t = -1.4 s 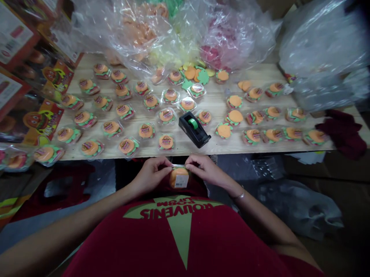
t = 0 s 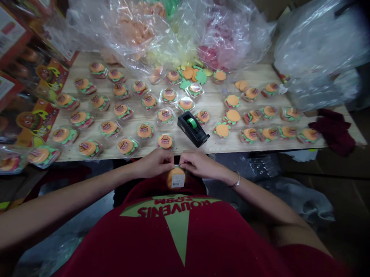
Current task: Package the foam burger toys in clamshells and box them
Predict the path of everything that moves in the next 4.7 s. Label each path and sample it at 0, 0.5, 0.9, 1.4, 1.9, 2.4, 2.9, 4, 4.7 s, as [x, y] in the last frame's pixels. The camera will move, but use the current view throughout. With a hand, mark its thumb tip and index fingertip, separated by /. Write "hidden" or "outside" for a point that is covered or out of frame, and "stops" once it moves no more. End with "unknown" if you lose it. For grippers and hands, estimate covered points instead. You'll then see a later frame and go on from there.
foam burger in labeled clamshell: [176, 178] [180, 178] [179, 178] [175, 176] [171, 173] [172, 168] [174, 168] [175, 164] [211, 95]
left hand: [173, 166]/[173, 170] [177, 168]/[175, 168] [177, 166]/[170, 170] [180, 163]/[177, 165] [173, 160]/[169, 162] [176, 155]/[172, 157] [180, 153]/[175, 155] [181, 152]/[176, 155] [164, 126]/[167, 127]
right hand: [183, 165]/[183, 168] [174, 173]/[175, 176] [194, 175]/[190, 174] [188, 171]/[187, 170] [187, 173]/[185, 172] [199, 152]/[196, 153] [210, 138]/[209, 142] [191, 159]/[191, 164] [223, 92]/[218, 93]

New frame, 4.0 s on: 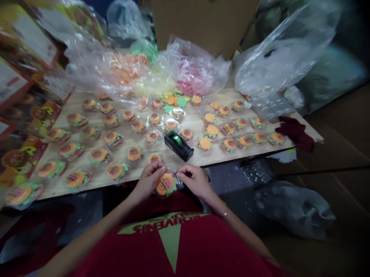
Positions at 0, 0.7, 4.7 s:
foam burger in labeled clamshell: [167, 183] [192, 117] [192, 117]
left hand: [168, 169]/[165, 172] [152, 147]/[155, 148] unknown
right hand: [178, 175]/[180, 179] [199, 114]/[196, 115] [270, 132]/[278, 127]

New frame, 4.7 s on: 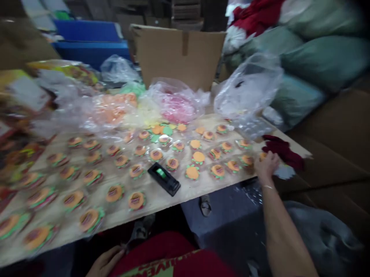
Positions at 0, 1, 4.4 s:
foam burger in labeled clamshell: [182, 129] [182, 129] [202, 124]
orange foam bun slice: [182, 127] [182, 127] [200, 121]
right hand: [256, 155]/[263, 149] [198, 182]/[195, 182] [219, 117]/[218, 118]

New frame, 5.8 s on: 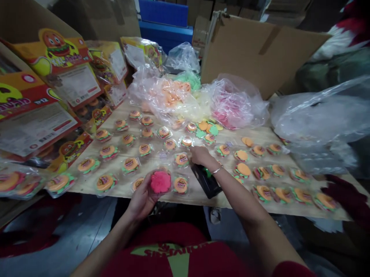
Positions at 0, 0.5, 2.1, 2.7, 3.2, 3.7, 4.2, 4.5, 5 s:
foam burger in labeled clamshell: [161, 183] [172, 189] [169, 165] [177, 167] [177, 160] [179, 166] [175, 170] [174, 169] [178, 192]
orange foam bun slice: [187, 170] [172, 188] [164, 174] [177, 179] [172, 174] [184, 169] [174, 167] [174, 167] [177, 191]
green foam lettuce slice: [214, 130] [214, 130] [215, 128] [179, 164] [180, 156] [177, 161] [177, 166] [176, 166] [179, 193]
left hand: [153, 175]/[159, 169] [167, 176]/[173, 174] [160, 168]/[166, 155] [180, 173]/[180, 156] [174, 163]/[175, 153] [179, 162]/[178, 156] [169, 159]/[174, 157] [170, 161]/[171, 157] [177, 184]/[176, 176]
right hand: [196, 156]/[193, 153] [180, 191]/[172, 176] [218, 128]/[216, 127] [181, 160]/[176, 152] [180, 179]/[173, 176] [188, 168]/[184, 166] [185, 165]/[182, 157] [182, 181]/[181, 169] [191, 175]/[188, 161]

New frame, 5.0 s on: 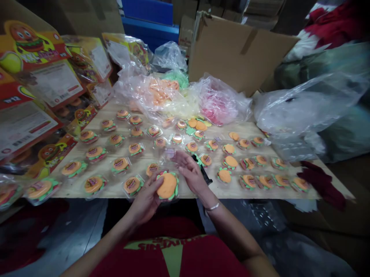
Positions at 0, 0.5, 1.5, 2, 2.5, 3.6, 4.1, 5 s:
foam burger in labeled clamshell: [168, 186] [175, 193] [170, 226] [168, 228] [175, 232] [165, 221] [168, 239] [171, 235]
left hand: [166, 178]/[165, 172] [158, 191]/[167, 184] [168, 208]/[172, 207] [172, 211]/[171, 213] [167, 219]/[170, 220] [165, 200]/[162, 205] [171, 213]/[169, 220] [166, 216]/[172, 217]
right hand: [179, 169]/[176, 156] [178, 207]/[180, 183] [175, 210]/[175, 213] [175, 211]/[176, 213] [178, 218]/[177, 220] [178, 208]/[175, 208] [175, 211]/[173, 213] [185, 222]/[184, 223]

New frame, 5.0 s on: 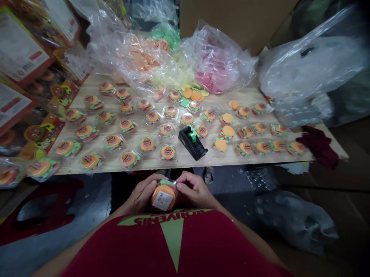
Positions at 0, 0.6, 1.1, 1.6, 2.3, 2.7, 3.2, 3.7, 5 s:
foam burger in labeled clamshell: [164, 196] [165, 196] [164, 194] [170, 213] [172, 215] [171, 213] [169, 218] [171, 212] [167, 206]
left hand: [158, 182]/[165, 183] [156, 182]/[164, 181] [154, 181]/[162, 179] [173, 194]/[173, 195] [178, 196]/[175, 199] [177, 196]/[173, 198] [179, 199]/[174, 200] [181, 192]/[176, 195] [165, 195]/[168, 189]
right hand: [176, 185]/[176, 187] [179, 187]/[175, 184] [180, 187]/[176, 182] [180, 197]/[174, 192] [179, 201]/[180, 196] [178, 200]/[177, 195] [176, 203]/[176, 201] [178, 193]/[181, 194] [171, 191]/[174, 192]

